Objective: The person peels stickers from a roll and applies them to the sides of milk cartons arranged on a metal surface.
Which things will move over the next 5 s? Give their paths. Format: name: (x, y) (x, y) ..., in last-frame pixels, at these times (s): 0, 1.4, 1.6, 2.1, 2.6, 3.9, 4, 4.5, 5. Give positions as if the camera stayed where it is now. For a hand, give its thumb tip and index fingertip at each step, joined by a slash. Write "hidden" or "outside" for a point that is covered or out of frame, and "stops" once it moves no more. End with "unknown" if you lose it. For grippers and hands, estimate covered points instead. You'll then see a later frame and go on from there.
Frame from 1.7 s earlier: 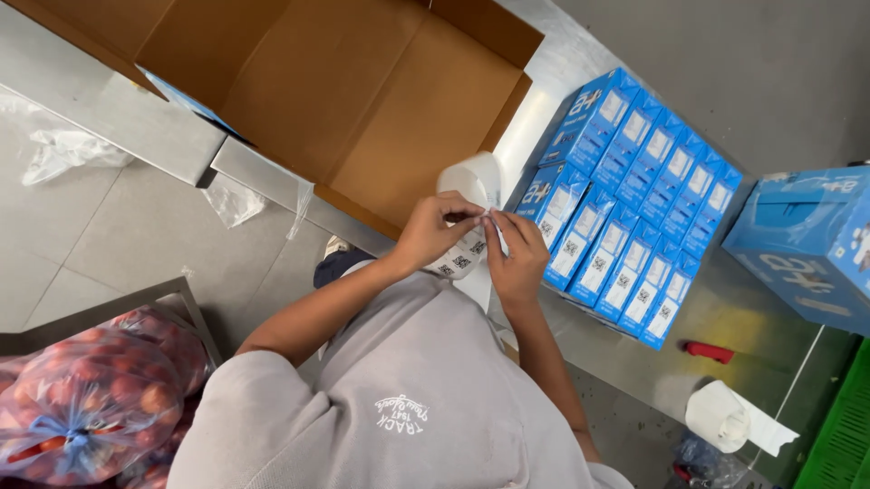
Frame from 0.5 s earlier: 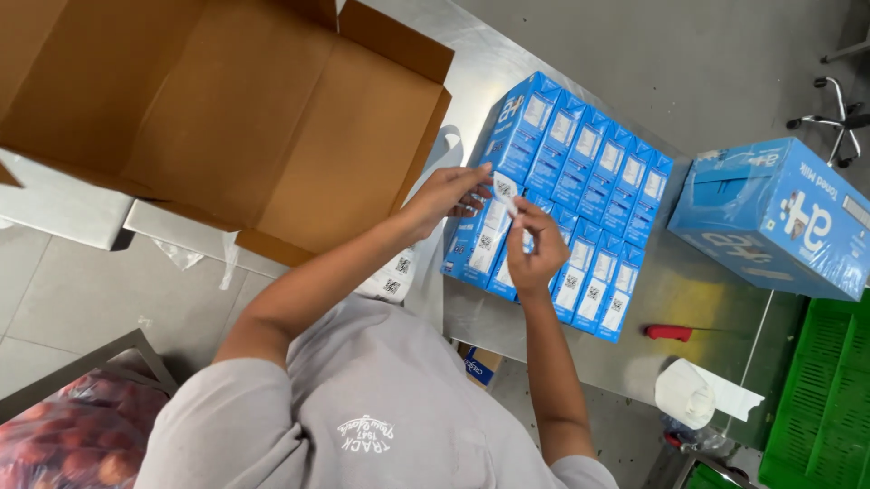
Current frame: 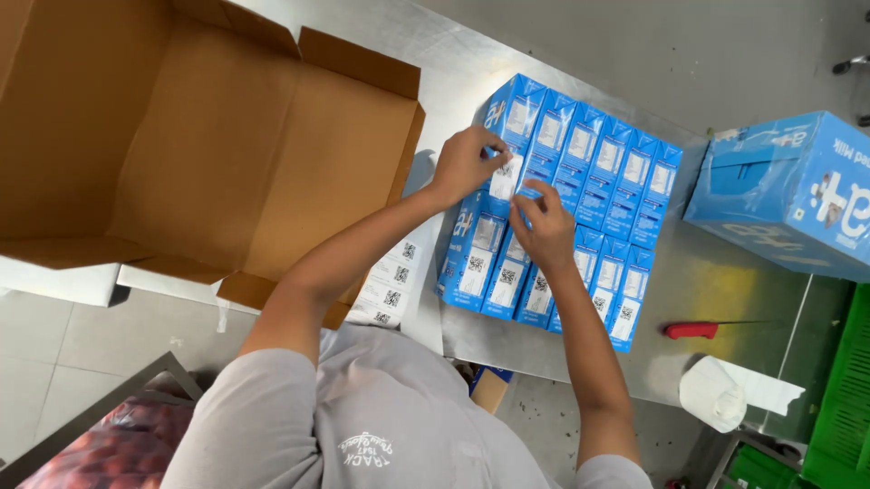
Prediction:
strip of QR labels on backing paper: (400, 272) (403, 290) (401, 291) (404, 297) (399, 277) stops
white QR code sticker: (506, 175) (513, 158) stops
white QR code sticker: hidden (407, 280) (402, 273) (409, 274) (498, 221) (555, 180) (549, 183) (540, 176) (547, 169)
left hand: (509, 160)/(503, 155) (390, 273)/(382, 260) (393, 277)/(389, 268) (388, 282)/(392, 274) (477, 217)/(476, 230) (547, 171)/(545, 183) (549, 168)/(543, 172) (546, 159)/(539, 155) (507, 163)/(502, 151)
right hand: (512, 205)/(516, 203) (405, 270)/(407, 253) (398, 278)/(399, 269) (406, 276)/(412, 272) (518, 244)/(519, 238) (579, 191)/(581, 187) (571, 201)/(574, 197) (553, 201)/(553, 194) (541, 209)/(546, 190)

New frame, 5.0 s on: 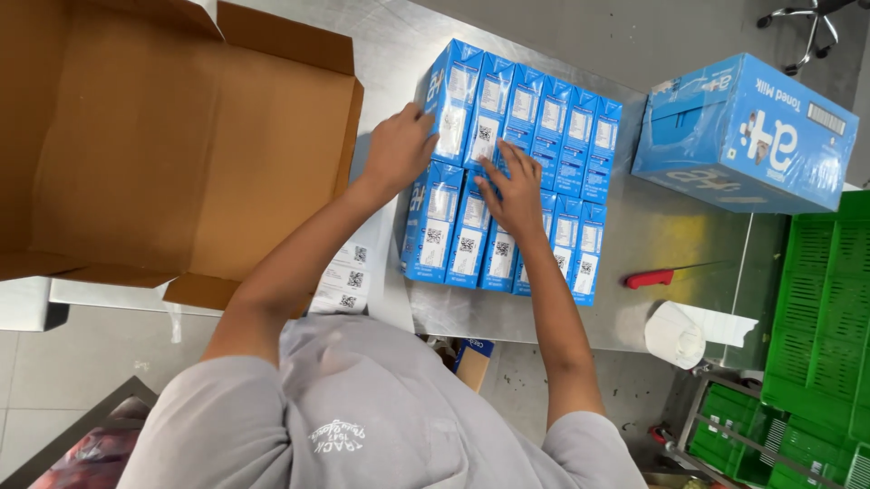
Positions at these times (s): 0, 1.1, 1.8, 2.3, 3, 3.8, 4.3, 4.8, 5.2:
strip of QR labels on backing paper: (356, 255) (361, 277) (349, 250) stops
white QR code sticker: (483, 139) (483, 139) (477, 155) (488, 180) (474, 195) (502, 146) (484, 149) stops
left hand: (436, 137)/(430, 125) (381, 221)/(380, 211) (462, 210)/(455, 159) (462, 214)/(454, 161) (461, 200)/(463, 196) (448, 220)/(430, 189) (444, 221)/(436, 200) stops
right hand: (477, 179)/(480, 159) (488, 142)/(474, 144) (492, 148)/(480, 146) (513, 188)/(501, 178) (492, 200)/(492, 180) (517, 128)/(523, 125) (490, 132)/(495, 128) (480, 151)/(489, 128) (473, 163)/(487, 125)

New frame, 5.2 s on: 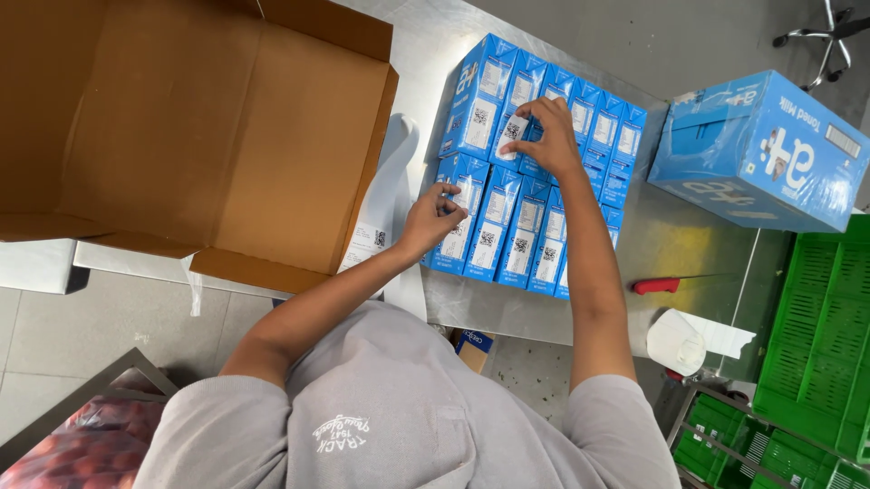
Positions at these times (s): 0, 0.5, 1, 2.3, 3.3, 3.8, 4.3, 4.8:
strip of QR labels on backing paper: (378, 220) (378, 220) (364, 272) (348, 307) (366, 263) (369, 246) stops
white QR code sticker: (510, 137) (489, 149) stops
white QR code sticker: hidden hidden hidden (357, 282) (450, 221) (490, 217) (520, 157) (518, 158)
left hand: (464, 213)/(457, 192) (441, 224)/(438, 204) (351, 260)/(340, 242) (352, 287)/(355, 276) (375, 248)/(365, 229) (486, 197)/(480, 198) (518, 145)/(514, 140) (440, 144)/(437, 133)
right hand: (499, 156)/(517, 119) (500, 116)/(568, 93) (460, 212)/(500, 195) (362, 289)/(365, 278) (471, 230)/(466, 227) (498, 241)/(499, 238) (526, 183)/(525, 179) (509, 181)/(515, 159)

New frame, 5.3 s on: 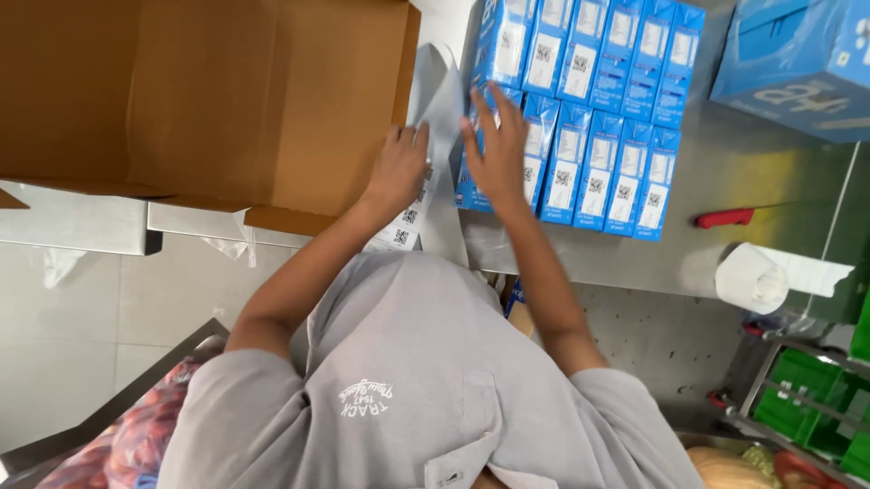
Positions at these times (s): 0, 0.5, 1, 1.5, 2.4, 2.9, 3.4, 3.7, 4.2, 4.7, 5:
strip of QR labels on backing paper: (420, 197) (430, 184) (435, 172) (412, 205) (436, 164) (472, 149) (472, 149) (472, 149) (472, 149) (424, 178) (411, 201)
white QR code sticker: hidden hidden (447, 139) (423, 149) (569, 100) (575, 137) (609, 84) (601, 87) stops
white QR code sticker: hidden hidden hidden hidden hidden hidden hidden hidden hidden (420, 144) (407, 159)
left hand: (425, 164)/(425, 130) (446, 126)/(437, 95) (426, 175)/(428, 158) (418, 169)/(420, 156) (448, 151)/(443, 129) (576, 108)/(571, 112) (607, 74)/(608, 61) (599, 77)/(603, 52) (447, 80)/(446, 67) (408, 161)/(406, 149) (397, 175)/(393, 164)
right hand: (466, 123)/(476, 93) (441, 206)/(480, 173) (457, 134)/(482, 108) (427, 167)/(428, 155) (584, 123)/(580, 125) (585, 159)/(590, 155) (613, 114)/(619, 109) (611, 123)/(612, 109) (586, 88)/(615, 63) (395, 229)/(431, 190) (402, 203)/(445, 166)

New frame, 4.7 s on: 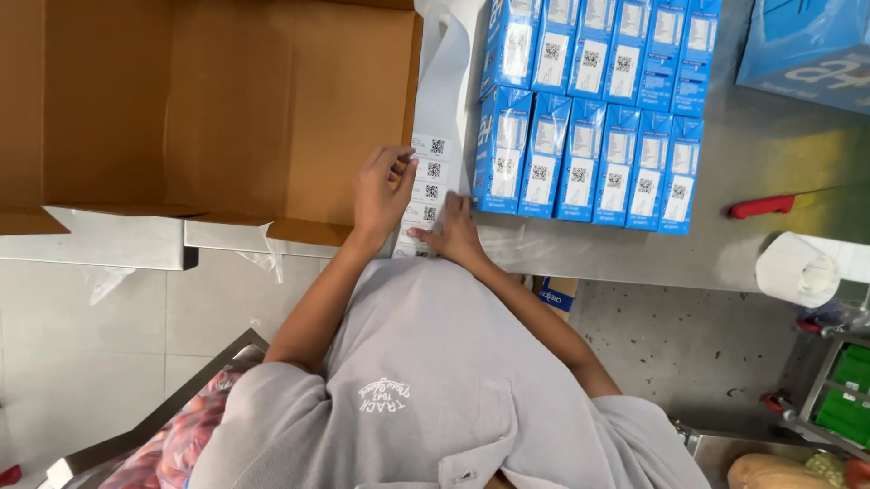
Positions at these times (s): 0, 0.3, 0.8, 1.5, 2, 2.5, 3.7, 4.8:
strip of QR labels on backing paper: (428, 177) (417, 199) (435, 221) (432, 229) (433, 251) (436, 224) (436, 227) (463, 191)
white QR code sticker: (430, 145) (417, 162) (452, 200) (441, 188) (441, 203) (436, 195) (445, 183) (627, 129)
left hand: (416, 163)/(413, 151) (406, 177)/(402, 167) (434, 190)/(417, 161) (426, 209)/(430, 199) (434, 228)/(437, 218) (431, 219)/(428, 209) (434, 205)/(434, 202) (621, 103)/(615, 111)
right hand: (412, 232)/(446, 191) (417, 205)/(458, 167) (459, 221)/(479, 203) (446, 234)/(459, 207) (442, 231)/(446, 220) (491, 192)/(491, 188) (446, 206)/(442, 193) (636, 155)/(640, 151)

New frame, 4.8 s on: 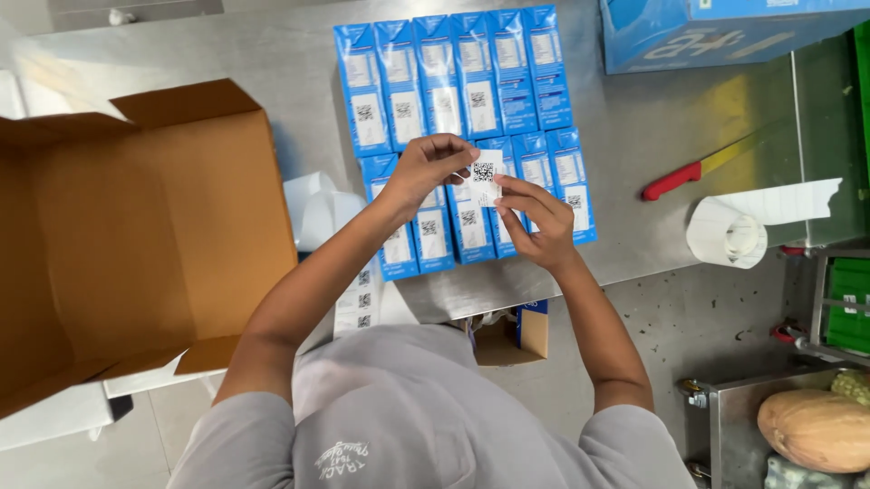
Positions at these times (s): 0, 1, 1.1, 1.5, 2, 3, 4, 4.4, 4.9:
strip of QR labels on backing paper: (357, 278) (357, 278) (357, 278) (356, 271) (352, 313) (355, 328) (351, 309) (360, 277) (360, 277)
white QR code sticker: (485, 178) (514, 102) (514, 102) (514, 102) (514, 102) (514, 102) (514, 102) (514, 102) hidden
white QR code sticker: hidden hidden hidden hidden (350, 271) (348, 287) (460, 172) (469, 210) (554, 116)
left hand: (473, 152)/(475, 157) (482, 81)/(476, 64) (452, 107)/(444, 91) (358, 261)/(329, 235) (347, 291)/(344, 285) (352, 305)/(349, 299) (337, 297)/(321, 280) (444, 190)/(460, 204) (549, 101)/(539, 100)
right hand: (501, 202)/(501, 199) (513, 142)/(515, 119) (502, 142)/(507, 111) (457, 101)/(488, 57) (349, 302)/(349, 291) (356, 309)/(352, 301) (471, 182)/(466, 187) (488, 236)/(490, 235) (570, 145)/(572, 139)

